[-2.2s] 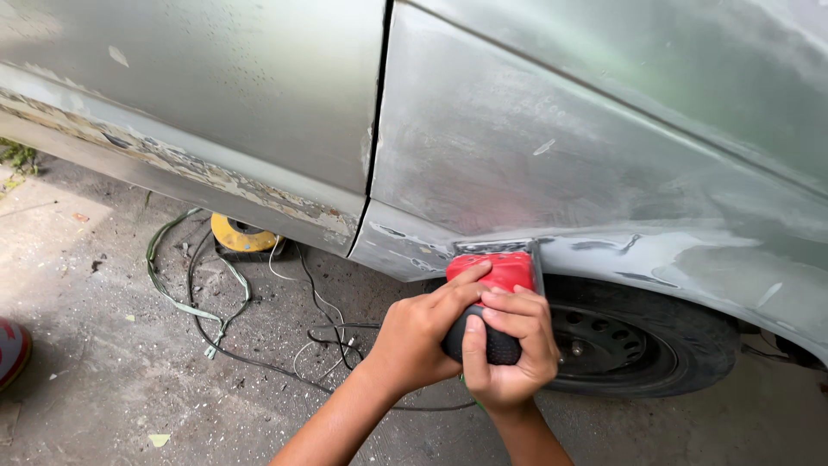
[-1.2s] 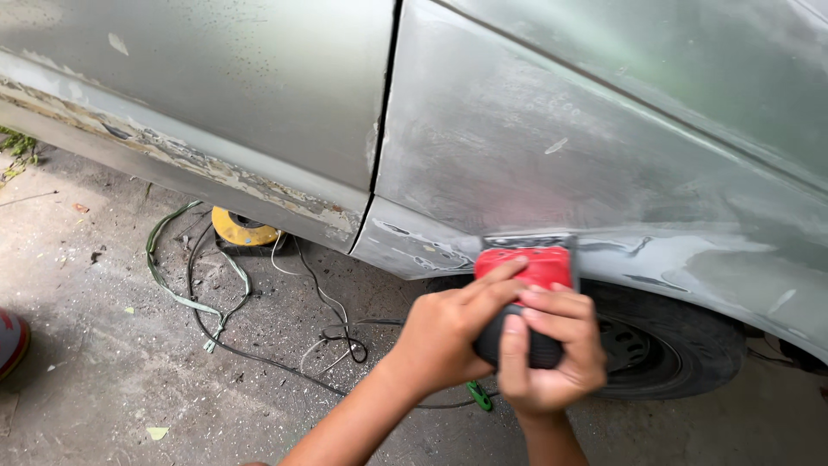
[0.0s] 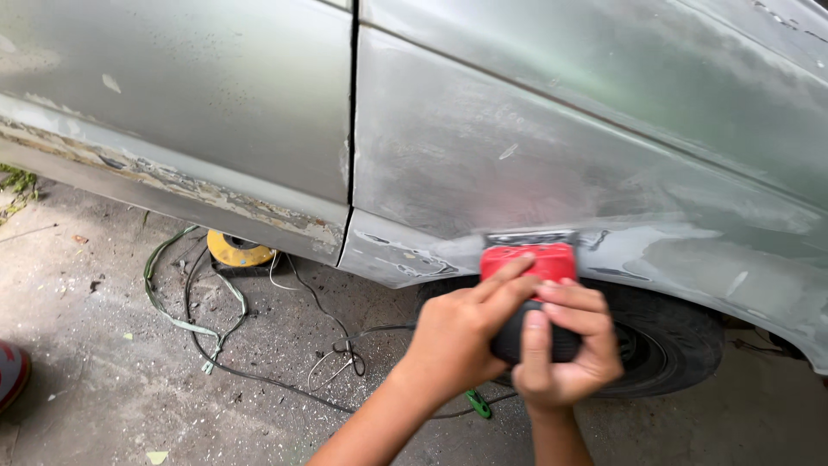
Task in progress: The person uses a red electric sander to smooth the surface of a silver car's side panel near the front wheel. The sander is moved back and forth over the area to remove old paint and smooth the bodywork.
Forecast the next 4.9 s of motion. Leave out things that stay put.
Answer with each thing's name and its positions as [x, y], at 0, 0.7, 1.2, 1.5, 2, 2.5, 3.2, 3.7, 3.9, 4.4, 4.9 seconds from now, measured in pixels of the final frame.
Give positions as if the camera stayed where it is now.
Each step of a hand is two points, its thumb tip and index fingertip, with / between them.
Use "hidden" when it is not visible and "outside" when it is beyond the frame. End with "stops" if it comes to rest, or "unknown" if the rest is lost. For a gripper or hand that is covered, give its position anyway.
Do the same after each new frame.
red electric sander: [530, 290] [528, 303] [523, 307] [497, 294] [521, 304] [516, 304] [509, 302] [503, 298] [496, 299] [500, 297] [504, 309]
left hand: [517, 343]/[539, 281] [498, 346]/[527, 312] [503, 364]/[529, 314] [484, 339]/[490, 304] [516, 364]/[525, 311] [514, 356]/[520, 308] [506, 347]/[516, 306] [499, 349]/[511, 302] [493, 345]/[503, 302] [498, 349]/[507, 302] [500, 362]/[512, 310]
right hand: [540, 314]/[547, 312] [524, 341]/[533, 350] [514, 330]/[524, 342] [477, 317]/[484, 333] [516, 326]/[524, 341] [515, 332]/[528, 345] [512, 328]/[523, 344] [505, 327]/[517, 342] [497, 326]/[508, 340] [500, 327]/[513, 342] [504, 334]/[515, 348]

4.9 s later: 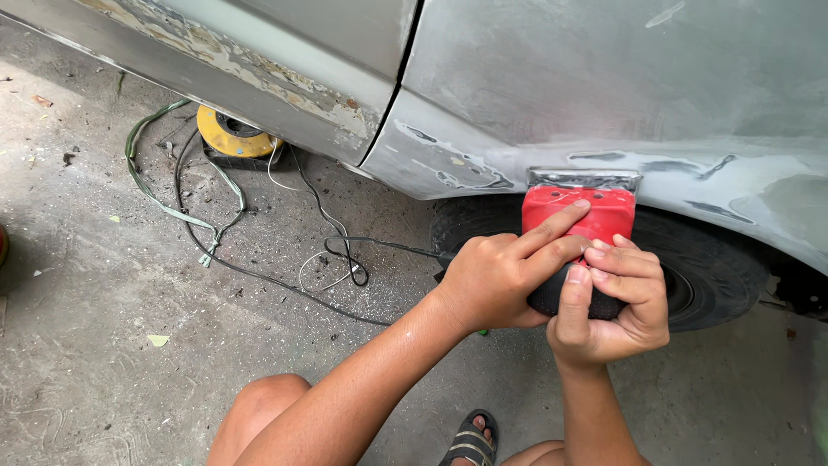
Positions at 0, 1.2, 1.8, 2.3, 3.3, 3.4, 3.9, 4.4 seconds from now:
red electric sander: [580, 237] [577, 229] [567, 235] [561, 231] [561, 228] [563, 226] [560, 222] [564, 233]
left hand: [552, 294]/[586, 239] [550, 286]/[583, 231] [545, 293]/[575, 239] [546, 291]/[571, 238] [538, 293]/[567, 235] [543, 292]/[570, 235] [538, 287]/[567, 229] [542, 296]/[573, 238]
right hand: [585, 267]/[594, 284] [581, 259]/[590, 276] [561, 260]/[569, 277] [552, 258]/[563, 273] [554, 252]/[560, 267] [556, 250]/[562, 267] [555, 246]/[561, 263] [558, 258]/[566, 273]

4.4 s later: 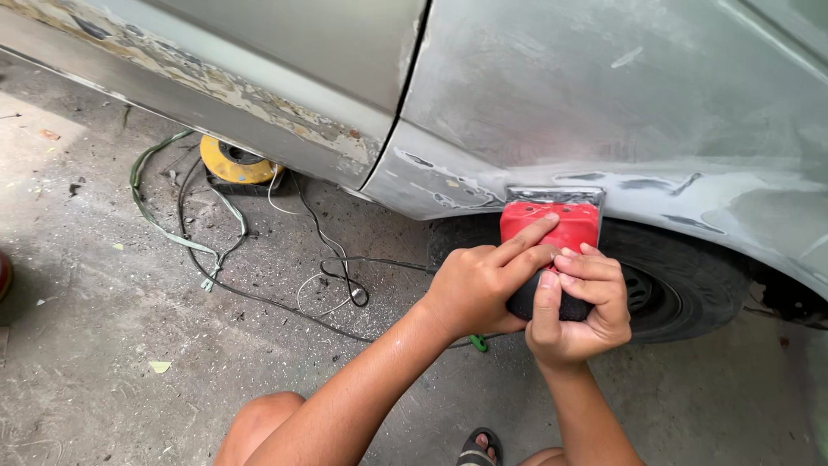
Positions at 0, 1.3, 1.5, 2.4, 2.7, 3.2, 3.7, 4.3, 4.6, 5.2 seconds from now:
red electric sander: [551, 247] [531, 240] [517, 234] [553, 248] [524, 231] [577, 251] [566, 247] [583, 250] [617, 273] [624, 265]
left hand: [535, 308]/[559, 252] [510, 297]/[539, 241] [497, 290]/[522, 235] [529, 306]/[567, 258] [508, 281]/[527, 239] [545, 303]/[584, 262] [536, 284]/[551, 245] [529, 280]/[551, 242] [560, 303]/[581, 265] [574, 304]/[594, 258]
right hand: [546, 270]/[554, 285] [531, 256]/[538, 272] [513, 253]/[521, 268] [563, 286]/[569, 294] [514, 261]/[522, 274] [577, 291]/[584, 300] [552, 269]/[555, 283] [565, 286]/[566, 291] [607, 315]/[605, 315] [614, 310]/[616, 306]

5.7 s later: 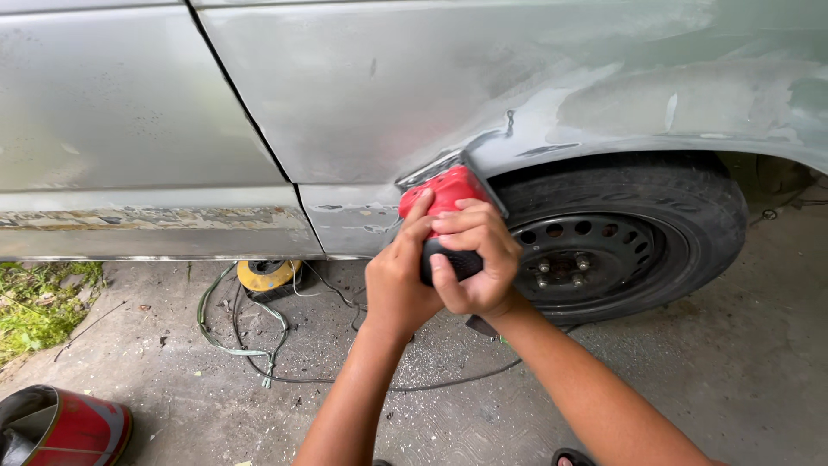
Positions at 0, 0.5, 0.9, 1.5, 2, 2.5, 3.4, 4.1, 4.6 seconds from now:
red electric sander: [448, 214] [434, 212] [443, 214] [415, 217] [474, 210] [474, 200] [456, 214] [555, 194] [450, 207]
left hand: [448, 262]/[439, 222] [433, 264]/[424, 222] [444, 265]/[436, 223] [414, 267]/[404, 228] [456, 257]/[451, 227] [451, 252]/[446, 225] [441, 266]/[434, 225] [561, 243]/[557, 202] [440, 262]/[432, 226]
right hand: [432, 253]/[439, 246] [415, 262]/[423, 248] [426, 266]/[435, 250] [393, 271]/[402, 251] [457, 268]/[461, 253] [463, 262]/[465, 245] [430, 264]/[440, 252] [561, 250]/[576, 226] [432, 259]/[437, 243]

